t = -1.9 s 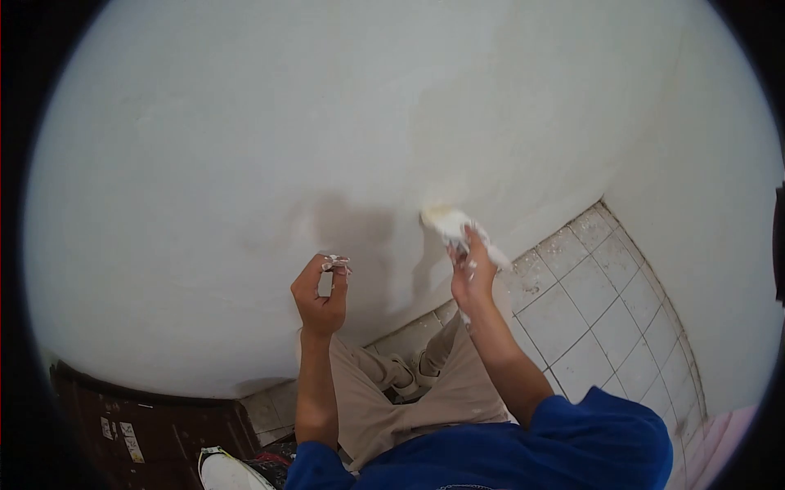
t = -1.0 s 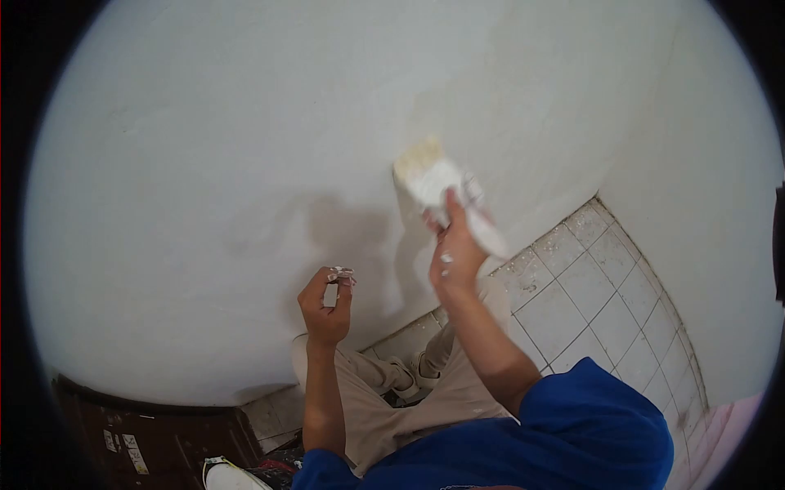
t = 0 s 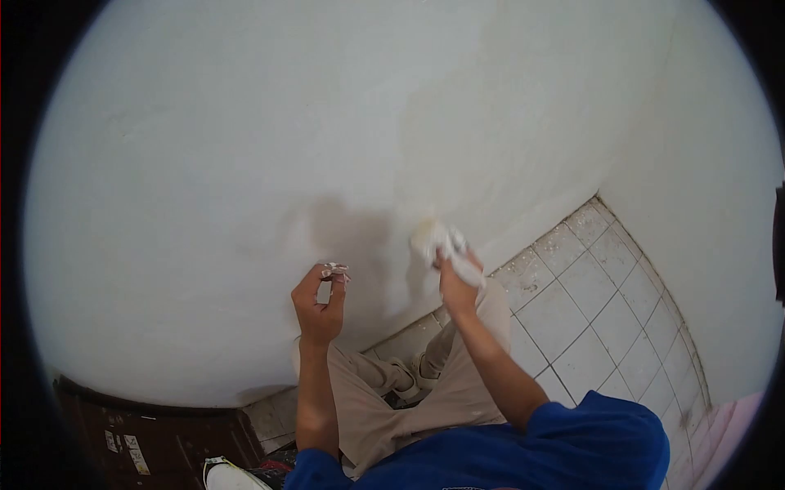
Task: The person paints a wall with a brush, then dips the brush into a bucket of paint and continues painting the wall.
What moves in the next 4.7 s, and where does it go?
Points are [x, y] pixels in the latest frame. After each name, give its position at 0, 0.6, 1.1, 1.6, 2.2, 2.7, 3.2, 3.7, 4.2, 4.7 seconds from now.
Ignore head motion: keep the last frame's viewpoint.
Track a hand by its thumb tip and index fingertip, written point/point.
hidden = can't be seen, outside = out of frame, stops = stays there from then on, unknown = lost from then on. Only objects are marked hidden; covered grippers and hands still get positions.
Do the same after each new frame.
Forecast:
wide white paintbrush: [444, 247] [439, 253] [427, 255] [428, 142] [504, 147] [463, 235] [438, 264] [419, 291] [369, 355] outside
left hand: [338, 274]/[341, 271] [340, 274]/[343, 271] [342, 273]/[345, 270] [344, 275]/[348, 272] [340, 277]/[345, 274] [335, 279]/[339, 278] [366, 316]/[368, 313] [316, 404]/[311, 400] outside outside
right hand: [441, 249]/[447, 238] [431, 257]/[432, 247] [426, 261]/[424, 251] [423, 155]/[421, 143] [507, 147]/[506, 133] [464, 230]/[469, 222] [438, 260]/[443, 252] [430, 289]/[425, 280] [390, 353]/[364, 341] outside

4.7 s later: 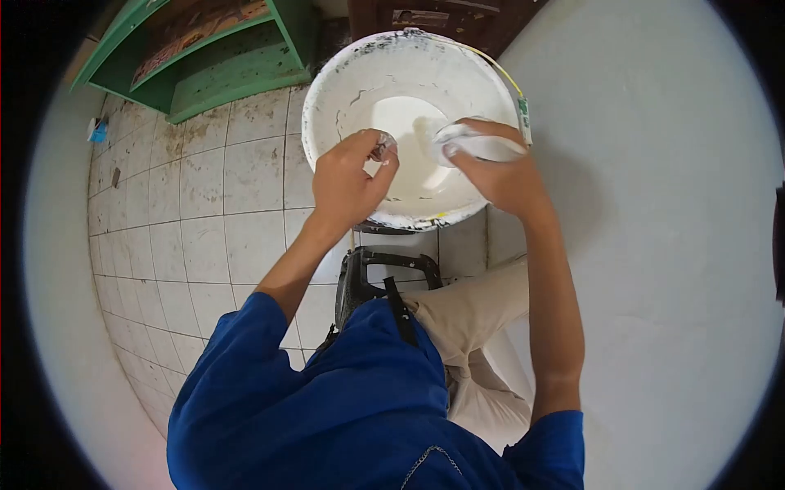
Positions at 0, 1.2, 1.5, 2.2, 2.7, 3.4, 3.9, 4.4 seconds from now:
wide white paintbrush: [459, 143] [495, 200] [557, 233] outside [601, 441] [601, 448] [597, 435] [629, 449]
left hand: [390, 152]/[384, 148] [393, 156]/[386, 154] [383, 161]/[381, 145] [560, 447]/[571, 444] [606, 393]/[610, 388] [604, 390]/[610, 385] [607, 385]/[610, 380] [599, 381]/[603, 378]
right hand: [455, 153]/[455, 129] [485, 214]/[487, 195] [568, 249]/[563, 235] outside [606, 446]/[602, 447] [603, 450]/[600, 452] [596, 434]/[599, 436] [626, 443]/[630, 446]

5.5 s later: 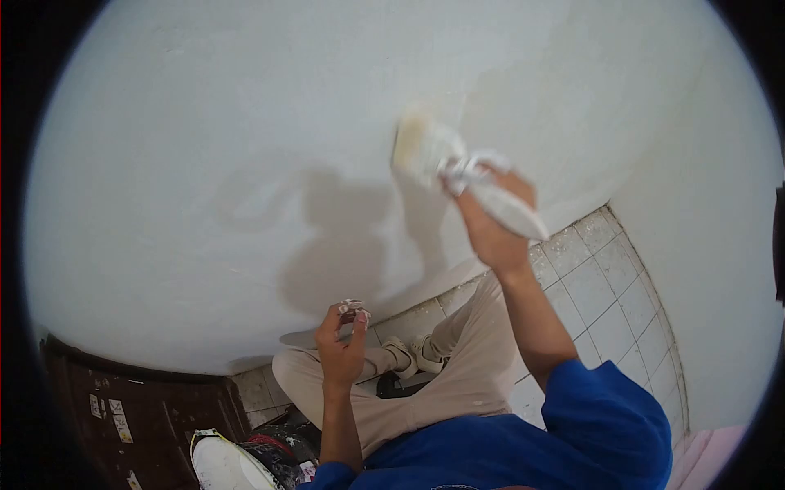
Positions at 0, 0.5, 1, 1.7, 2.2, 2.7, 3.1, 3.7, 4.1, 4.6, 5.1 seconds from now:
wide white paintbrush: [455, 167] [426, 259] [419, 238] [418, 263] [417, 212] [501, 150] [454, 248] [454, 266] [539, 161] [511, 186] [470, 251]
left hand: [361, 314]/[359, 308] [349, 317]/[347, 312] [365, 313]/[362, 310] [364, 312]/[364, 310] [365, 313]/[364, 309] [368, 311]/[368, 309] [365, 310]/[366, 307] [378, 305]/[378, 302] [386, 306]/[385, 303] [380, 306]/[378, 304] [376, 306]/[375, 304]
right hand: [445, 181]/[446, 171] [425, 269]/[420, 258] [416, 254]/[410, 245] [417, 271]/[411, 265] [414, 227]/[408, 221] [491, 164]/[489, 155] [448, 251]/[449, 248] [450, 269]/[449, 268] [539, 166]/[541, 163] [514, 187]/[519, 184] [470, 247]/[472, 245]

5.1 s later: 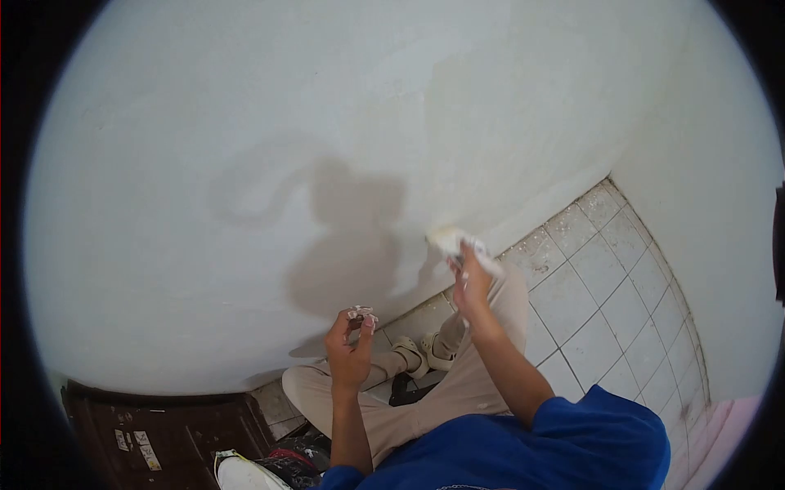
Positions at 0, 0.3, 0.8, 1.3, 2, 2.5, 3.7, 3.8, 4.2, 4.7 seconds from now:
wide white paintbrush: [464, 247] [489, 159] [489, 182] [492, 236] [492, 240] [479, 234] [453, 248] [454, 274] [482, 131] [474, 176]
left hand: [368, 317]/[368, 315] [373, 317]/[372, 314] [376, 311]/[376, 308] [372, 310]/[371, 308] [389, 306]/[388, 302] [401, 295]/[400, 292] [372, 311]/[372, 307] stops
right hand: [463, 244]/[466, 241] [497, 169]/[507, 165] [494, 183]/[499, 175] [492, 228]/[494, 224] [490, 234]/[492, 230] [478, 233]/[480, 228] [452, 247]/[454, 241] [454, 262]/[457, 258] [484, 142]/[491, 132] [478, 175]/[481, 167]

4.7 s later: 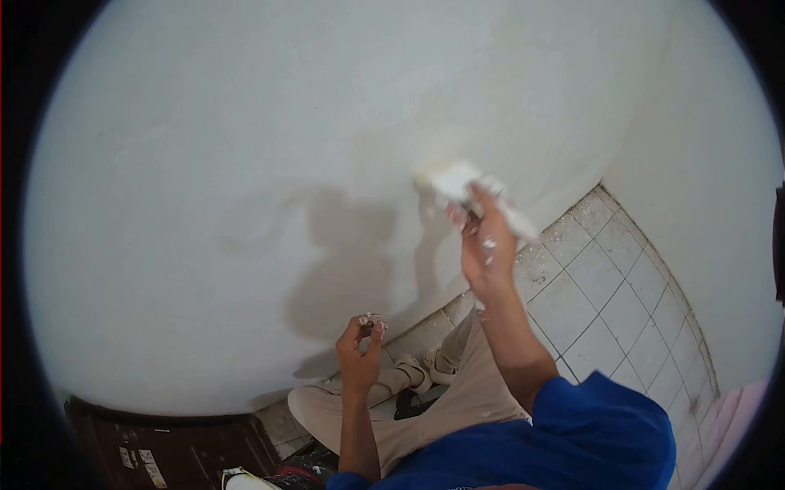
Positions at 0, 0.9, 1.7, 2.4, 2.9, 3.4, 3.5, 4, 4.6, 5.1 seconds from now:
wide white paintbrush: [470, 191] [403, 190] [388, 238] [386, 252] [398, 181] [384, 248] [377, 208] [406, 289] [416, 312] [409, 249]
left hand: [378, 324]/[378, 321] [377, 326]/[377, 322] [375, 330]/[374, 328] [375, 328]/[375, 324] [368, 332]/[369, 329] [368, 337]/[367, 335] [373, 337]/[372, 335] [371, 340]/[371, 336] [376, 339]/[376, 336] [379, 335]/[379, 331]
right hand: [474, 189]/[476, 181] [388, 211]/[389, 203] [381, 262]/[379, 254] [383, 275]/[380, 268] [387, 210]/[386, 203] [380, 259]/[374, 250] [372, 226]/[364, 215] [405, 299]/[403, 295] [417, 313]/[414, 312] [403, 259]/[402, 258]

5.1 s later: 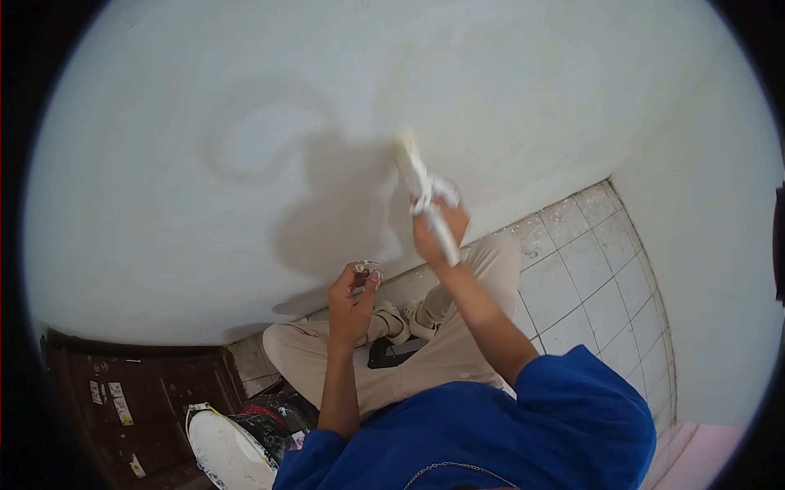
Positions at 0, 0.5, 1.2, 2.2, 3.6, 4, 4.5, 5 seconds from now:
wide white paintbrush: [422, 189] [457, 159] [428, 166] [395, 243] [257, 462] [242, 472] [225, 390] [390, 243]
left hand: [374, 275]/[374, 270] [369, 278]/[370, 274] [358, 278]/[358, 273] [241, 407]/[233, 401] outside outside outside [259, 380]/[258, 372]
right hand: [415, 197]/[413, 197] [471, 168]/[477, 160] [435, 164]/[447, 158] [404, 244]/[407, 236] [266, 465]/[255, 455] [245, 478]/[237, 468] [226, 378]/[219, 377] [396, 241]/[391, 233]

